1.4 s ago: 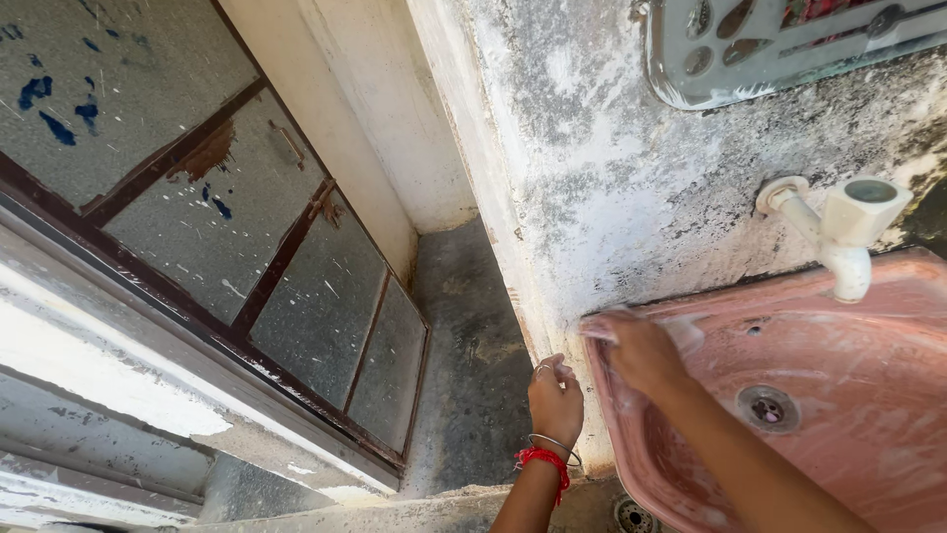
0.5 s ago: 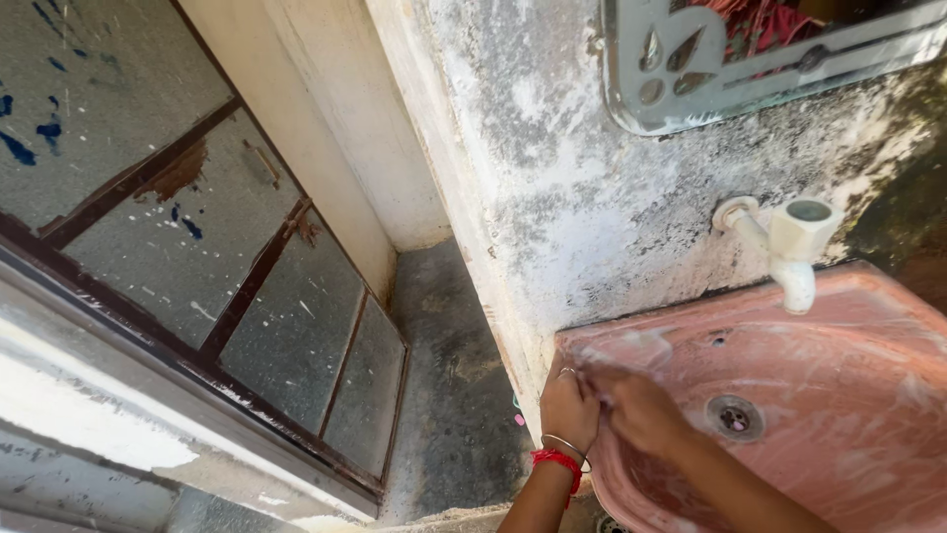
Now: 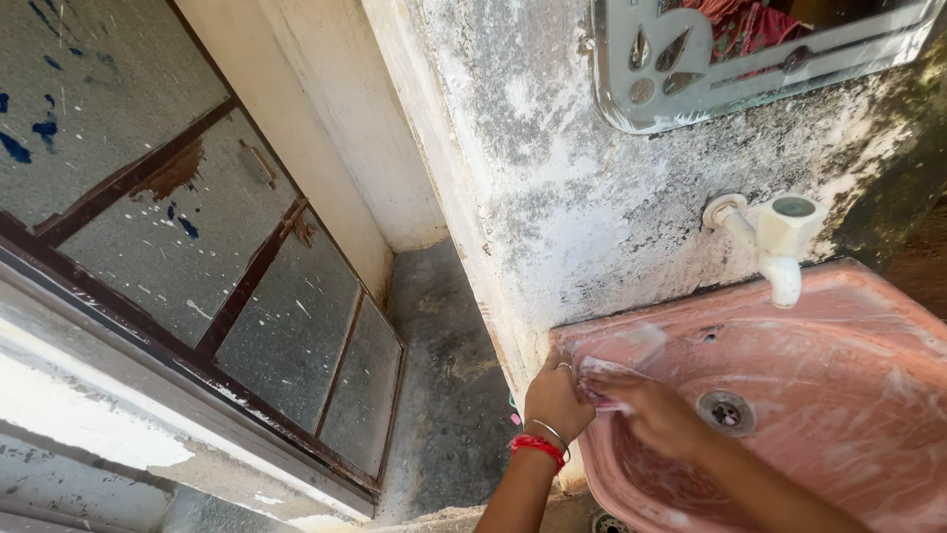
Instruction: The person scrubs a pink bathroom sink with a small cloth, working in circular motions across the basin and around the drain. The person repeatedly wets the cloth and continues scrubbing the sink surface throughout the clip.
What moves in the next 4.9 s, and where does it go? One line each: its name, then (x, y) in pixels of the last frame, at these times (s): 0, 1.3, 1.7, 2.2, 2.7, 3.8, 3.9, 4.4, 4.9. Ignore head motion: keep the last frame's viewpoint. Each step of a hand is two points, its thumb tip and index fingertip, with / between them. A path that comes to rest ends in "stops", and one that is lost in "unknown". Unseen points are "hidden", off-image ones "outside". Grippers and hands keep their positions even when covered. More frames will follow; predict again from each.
pink and white scrubbing cloth: (604, 381) (609, 361) (622, 354) (614, 359) (615, 358) (595, 387) (604, 402) (650, 389) (602, 402)
left hand: (575, 393)/(568, 358) (576, 402)/(568, 350) (580, 399)/(567, 355) (576, 395)/(571, 354) (573, 394)/(571, 356) (556, 369)/(555, 372) (567, 372)/(559, 374) (574, 375)/(583, 389) (569, 396)/(576, 381)
right hand: (639, 414)/(589, 380) (638, 388)/(605, 358) (653, 378)/(616, 348) (637, 387)/(597, 360) (647, 393)/(604, 362) (624, 400)/(584, 380) (640, 419)/(590, 405) (658, 381)/(645, 369) (601, 402)/(600, 383)

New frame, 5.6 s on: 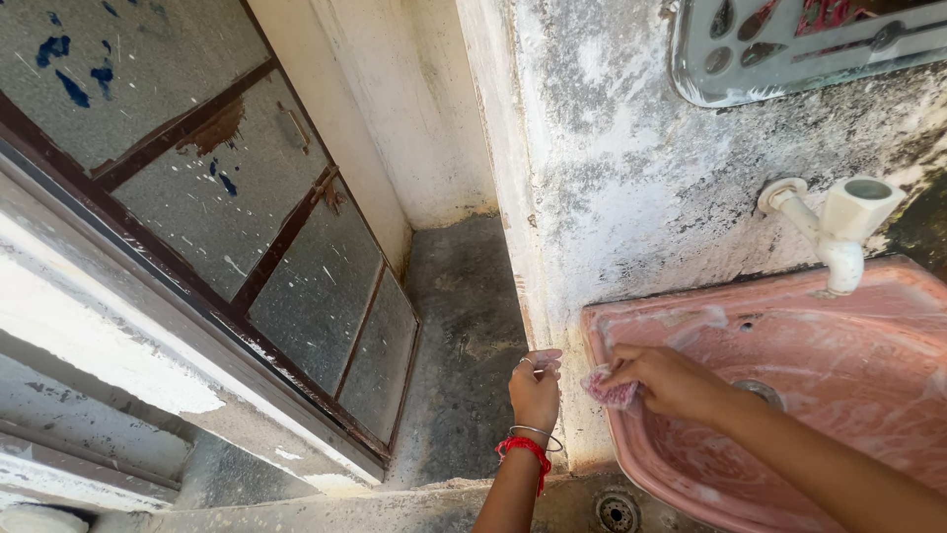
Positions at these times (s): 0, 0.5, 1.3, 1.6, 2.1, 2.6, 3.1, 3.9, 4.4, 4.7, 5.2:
pink and white scrubbing cloth: (611, 388) (631, 402) (590, 339) (602, 392) (606, 392) (601, 378) (601, 318) (614, 425) (615, 377) (593, 339) (623, 377)
left hand: (550, 371)/(559, 355) (551, 369)/(560, 358) (553, 370)/(562, 359) (551, 369)/(559, 361) (549, 361)/(557, 352) (550, 359)/(557, 350) (590, 354)/(601, 341) (568, 368)/(571, 360) (570, 374)/(577, 367) (576, 375)/(584, 366) (580, 364)/(589, 362)
right hand: (630, 400)/(590, 387) (635, 395)/(615, 402) (604, 346)/(583, 342) (612, 381)/(598, 380) (605, 378)/(612, 367) (619, 366)/(617, 368) (599, 365)/(611, 346) (629, 418)/(641, 408) (618, 405)/(600, 399) (613, 367)/(573, 335) (641, 387)/(619, 365)

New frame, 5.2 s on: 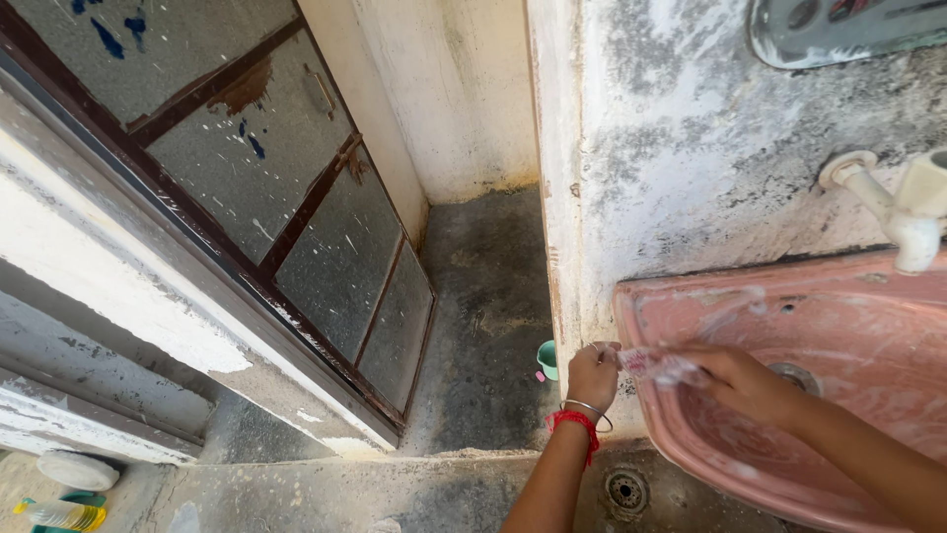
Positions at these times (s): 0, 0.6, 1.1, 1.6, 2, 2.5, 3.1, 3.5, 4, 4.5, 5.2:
pink and white scrubbing cloth: (658, 366) (661, 406) (666, 418) (646, 393) (676, 359) (669, 348) (656, 348) (710, 309) (728, 388) (767, 448) (745, 414)
left hand: (610, 351)/(619, 349) (607, 347)/(614, 346) (612, 347)/(615, 346) (608, 348)/(614, 342) (624, 360)/(624, 354) (629, 366)/(622, 352) (642, 374)/(622, 350) (644, 390)/(619, 371) (653, 404)/(618, 371) (657, 402)/(617, 358) (650, 383)/(620, 366)
right hand: (678, 376)/(655, 353) (674, 399)/(658, 377) (684, 423)/(663, 405) (662, 421)/(655, 406) (685, 372)/(676, 361) (690, 380)/(672, 356) (688, 369)/(667, 358) (721, 342)/(711, 309) (737, 391)/(727, 371) (768, 439)/(746, 427) (758, 433)/(737, 420)

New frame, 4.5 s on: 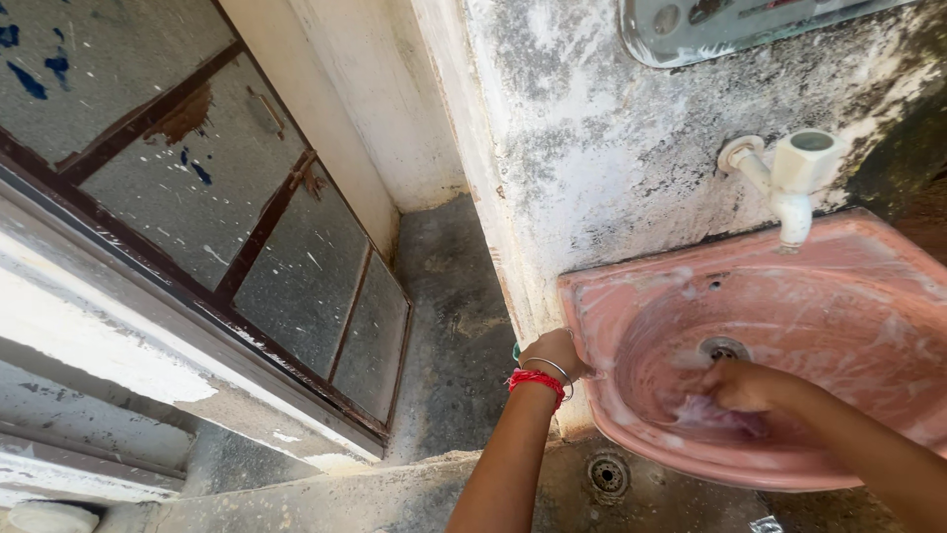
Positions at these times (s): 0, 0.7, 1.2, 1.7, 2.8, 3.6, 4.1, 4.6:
pink and white scrubbing cloth: (716, 413) (692, 383) (676, 387) (675, 394) (690, 432) (729, 447) (713, 468) (631, 437)
left hand: (602, 379)/(567, 342) (597, 362)/(569, 348) (592, 351)/(556, 320) (595, 369)/(560, 331) (604, 364)/(572, 333) (596, 360)/(571, 338) (594, 363)/(561, 325) (592, 360)/(564, 330)
right hand: (716, 405)/(698, 395) (704, 400)/(687, 390) (687, 404)/(681, 391) (686, 406)/(668, 384) (696, 427)/(681, 409) (721, 444)/(700, 420) (719, 499)/(667, 462) (648, 458)/(616, 422)

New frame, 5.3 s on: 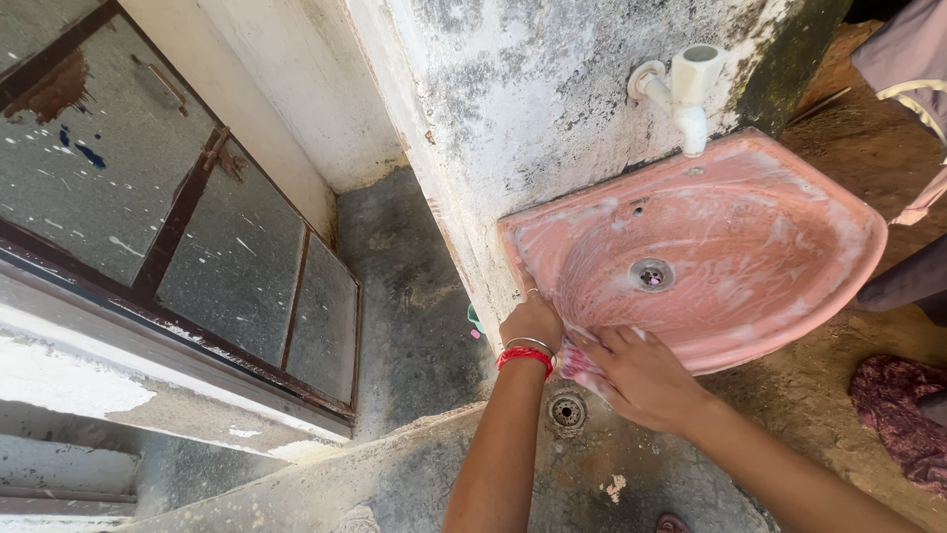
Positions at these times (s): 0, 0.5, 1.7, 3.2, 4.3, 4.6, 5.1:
pink and white scrubbing cloth: (582, 360) (694, 359) (656, 345) (713, 343) (801, 322) (687, 361) (767, 310)
right hand: (588, 379)/(579, 331) (702, 387)/(668, 338) (648, 335)/(647, 340) (717, 347)/(691, 337) (810, 343)/(784, 291) (696, 385)/(670, 337) (756, 302)/(754, 283)

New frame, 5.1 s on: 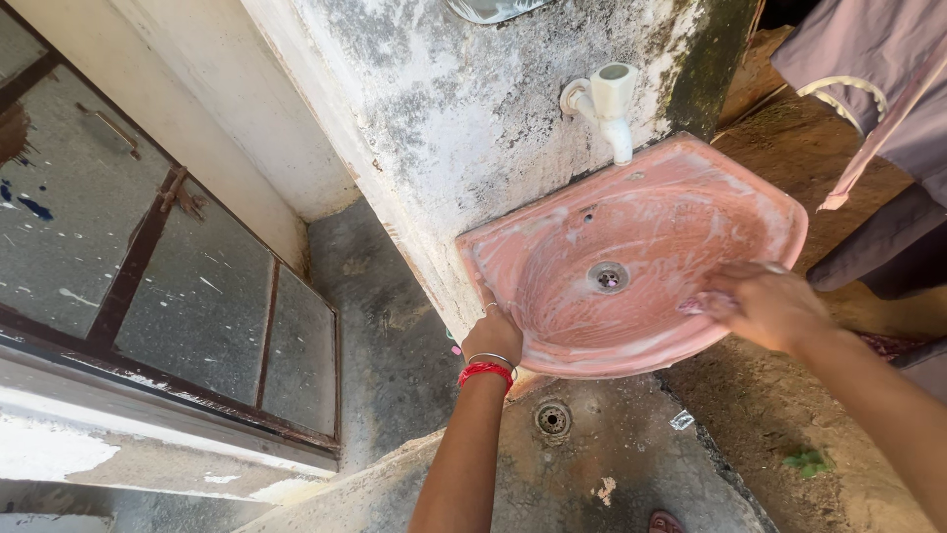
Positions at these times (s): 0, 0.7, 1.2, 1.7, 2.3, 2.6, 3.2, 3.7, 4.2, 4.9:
pink and white scrubbing cloth: (710, 305) (709, 310) (675, 345) (766, 254) (751, 283) (773, 234) (736, 306) (761, 232) (641, 336) (593, 347)
right hand: (698, 299)/(697, 281) (725, 295)/(706, 296) (708, 347)/(677, 324) (790, 268)/(755, 231) (765, 295)/(716, 275) (800, 241)/(741, 223) (727, 315)/(694, 296) (750, 244)/(729, 225) (636, 328)/(631, 333) (590, 350)/(579, 339)

